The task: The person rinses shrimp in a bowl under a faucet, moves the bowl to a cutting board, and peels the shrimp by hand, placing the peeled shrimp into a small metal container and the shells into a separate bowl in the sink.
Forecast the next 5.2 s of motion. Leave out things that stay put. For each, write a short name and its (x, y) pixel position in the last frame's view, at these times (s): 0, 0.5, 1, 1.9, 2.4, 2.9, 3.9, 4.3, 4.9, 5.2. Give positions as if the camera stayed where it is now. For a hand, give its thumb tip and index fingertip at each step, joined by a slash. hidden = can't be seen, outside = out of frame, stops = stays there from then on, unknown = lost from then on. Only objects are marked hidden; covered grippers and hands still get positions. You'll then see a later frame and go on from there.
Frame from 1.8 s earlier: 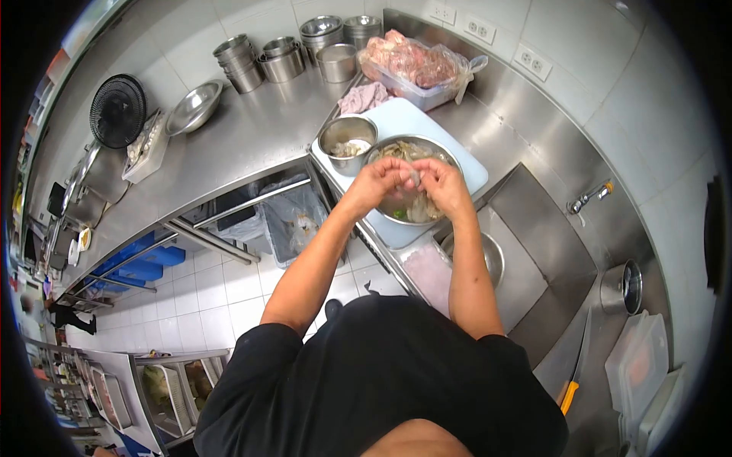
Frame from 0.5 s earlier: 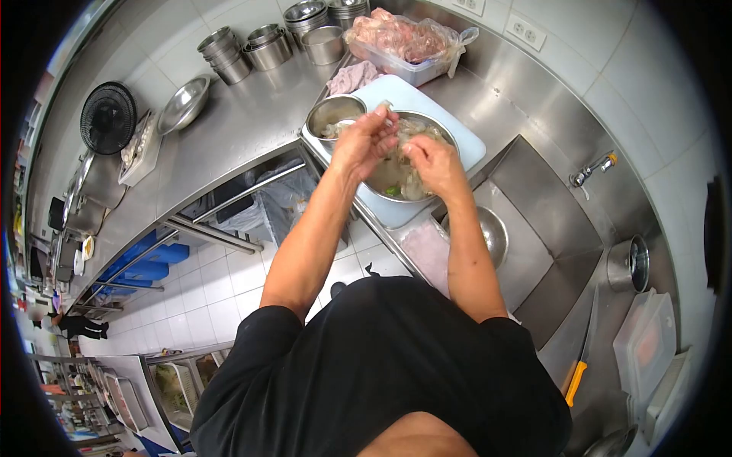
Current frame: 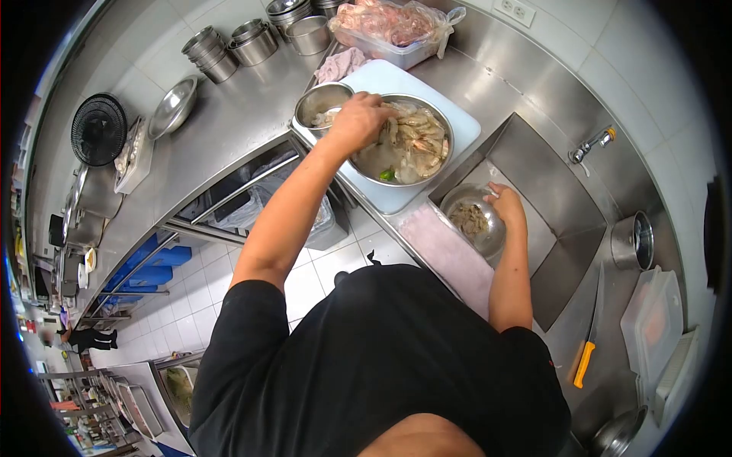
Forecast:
raw shrimp: hidden (401, 117) (400, 123) (399, 131) (401, 133) (399, 126) (360, 93) hidden hidden hidden
raw shrimp: hidden hidden hidden hidden hidden hidden hidden hidden (388, 124) (403, 127)
left hand: (376, 121)/(391, 111) (395, 125)/(393, 112) (393, 112)/(394, 114) (399, 130)/(397, 130) (388, 129)/(393, 121) (393, 135)/(395, 113) (360, 96)/(366, 97) (371, 162)/(371, 154) (392, 114)/(388, 110) (402, 130)/(402, 128)
right hand: (489, 189)/(492, 182) (413, 133)/(418, 119) (411, 132)/(409, 125) (406, 137)/(405, 125) (409, 129)/(399, 125) (405, 133)/(409, 124) (445, 139)/(448, 140) (492, 187)/(494, 186) (398, 137)/(404, 125) (409, 139)/(411, 134)

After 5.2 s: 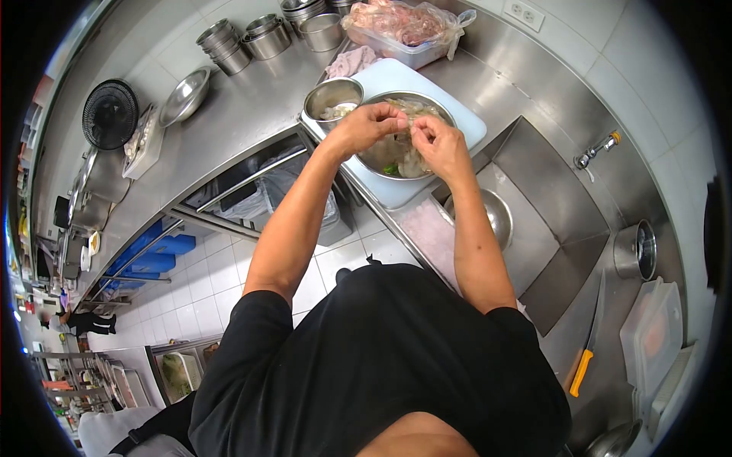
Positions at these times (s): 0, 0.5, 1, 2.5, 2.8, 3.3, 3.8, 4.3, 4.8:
raw shrimp: (408, 121) (384, 133) (403, 132) (393, 126) (365, 97) (414, 115) (416, 128) hidden hidden
small green citrus piece: (390, 169) (390, 169) (390, 169) (390, 169) (390, 169) (390, 169) (390, 169) (390, 169) (392, 152)
left hand: (407, 124)/(407, 122) (383, 142)/(385, 134) (401, 133)/(400, 134) (393, 118)/(392, 126) (367, 94)/(368, 98) (413, 119)/(411, 113) (417, 131)/(414, 128) (348, 95)/(336, 78) (394, 156)/(391, 134)
right hand: (414, 133)/(416, 129) (494, 172)/(494, 165) (411, 137)/(410, 128) (396, 133)/(400, 141) (430, 135)/(427, 133) (471, 149)/(474, 143) (430, 135)/(427, 128) (504, 170)/(503, 163) (468, 152)/(465, 145)

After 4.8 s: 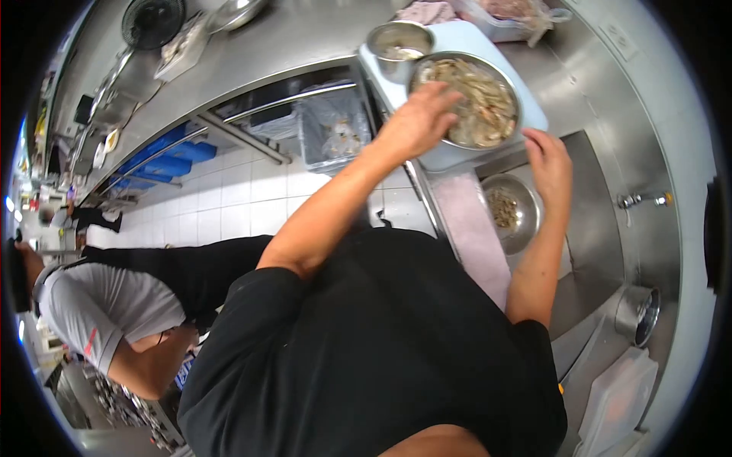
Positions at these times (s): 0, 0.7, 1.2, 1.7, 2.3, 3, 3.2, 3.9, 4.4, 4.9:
raw shrimp: hidden hidden hidden hidden hidden hidden hidden hidden (456, 73) (478, 86)
small green citrus piece: (449, 112) (459, 90) (455, 85) hidden hidden hidden hidden hidden (463, 106) (463, 106)
left hand: (452, 117)/(456, 93) (432, 109)/(436, 92) (418, 84)/(422, 77) (389, 78)/(388, 69) (416, 81)/(421, 76) (397, 43)/(402, 26) (411, 67)/(419, 52) (424, 104)/(430, 87) (456, 74)/(452, 70) (479, 77)/(478, 82)
right hand: (529, 143)/(528, 134) (463, 94)/(458, 86) (460, 88)/(458, 78) (427, 81)/(437, 70) (457, 78)/(457, 75) (453, 89)/(438, 85) (452, 92)/(442, 85) (446, 102)/(444, 92) (463, 77)/(462, 68) (488, 98)/(489, 94)

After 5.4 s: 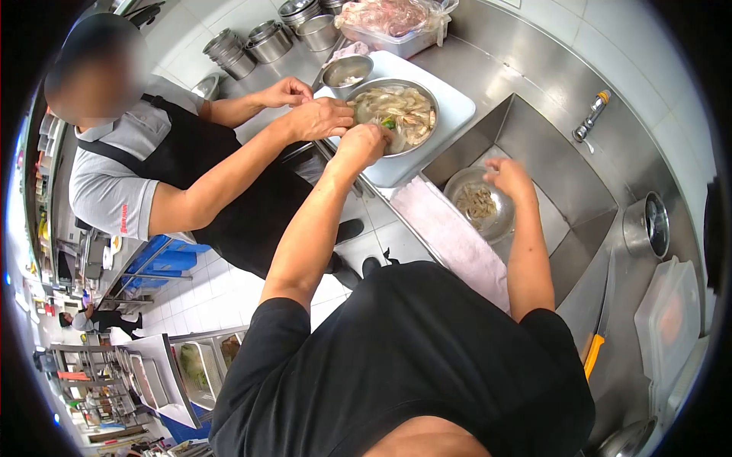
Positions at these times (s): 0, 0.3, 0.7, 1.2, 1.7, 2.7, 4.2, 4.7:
raw shrimp: (387, 137) (414, 118) (397, 114) (393, 107) (405, 103) hidden hidden hidden
left hand: (386, 137)/(389, 133) (406, 118)/(404, 118) (394, 114)/(395, 115) (390, 112)/(390, 98) (412, 102)/(405, 105) (360, 66)/(352, 58) (379, 138)/(379, 133) (400, 113)/(397, 113)
right hand: (486, 158)/(485, 153) (434, 127)/(430, 113) (404, 114)/(397, 108) (401, 108)/(394, 109) (414, 109)/(411, 109) (479, 135)/(474, 130) (486, 158)/(485, 148) (409, 115)/(403, 105)

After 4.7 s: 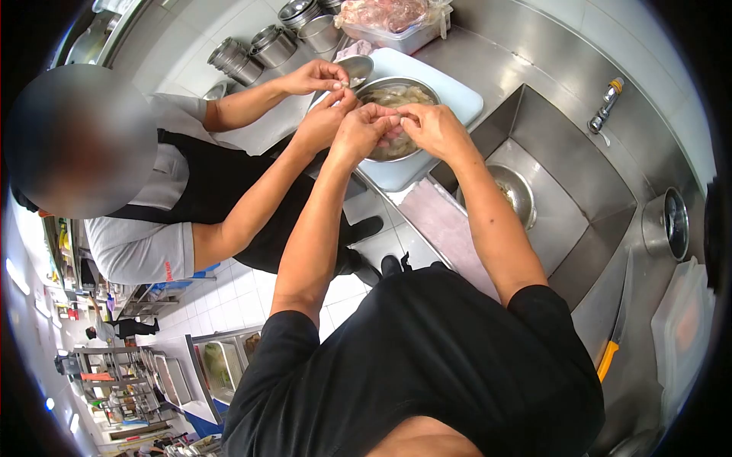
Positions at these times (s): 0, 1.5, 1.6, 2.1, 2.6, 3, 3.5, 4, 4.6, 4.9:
left hand: (398, 118)/(396, 117) (400, 138)/(387, 139) (402, 136)/(385, 138) (394, 121)/(388, 126) (394, 133)/(393, 123) (400, 109)/(396, 112) (398, 97)/(400, 99) (357, 39)/(354, 38) (402, 128)/(399, 118) (404, 137)/(405, 127)
right hand: (408, 119)/(402, 109) (424, 107)/(424, 105) (419, 112)/(419, 108) (422, 115)/(417, 108) (419, 115)/(413, 108) (412, 120)/(412, 113) (408, 119)/(415, 119) (429, 117)/(433, 120) (436, 111)/(437, 116) (468, 125)/(468, 129)

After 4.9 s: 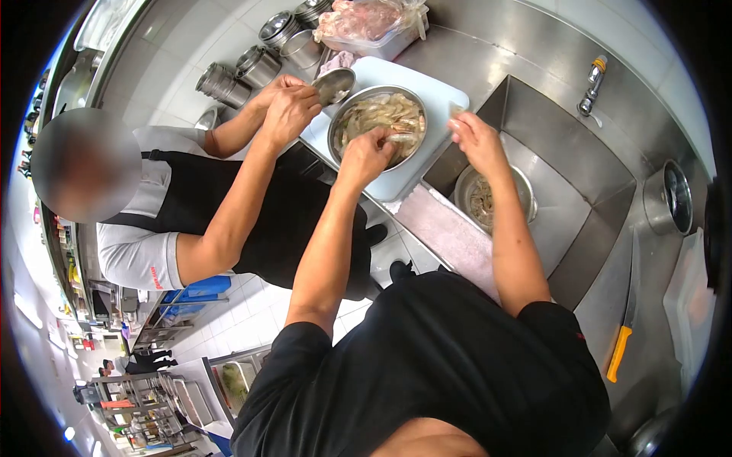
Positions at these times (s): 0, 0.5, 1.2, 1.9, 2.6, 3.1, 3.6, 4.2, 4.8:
raw shrimp: (399, 138) (391, 132) (383, 131) hidden hidden hidden hidden hidden hidden
left hand: (391, 146)/(391, 135) (389, 139)/(389, 130) (383, 134)/(384, 125) (376, 141)/(374, 133) (364, 136)/(356, 122) (379, 137)/(381, 139) (376, 133)/(380, 119) (378, 120)/(380, 118) (381, 102)/(386, 101)
right hand: (453, 125)/(454, 130) (481, 155)/(485, 147) (394, 135)/(391, 127) (480, 163)/(479, 159) (394, 130)/(392, 123) (385, 134)/(379, 127) (384, 121)/(372, 113) (386, 121)/(392, 119) (409, 124)/(414, 125)

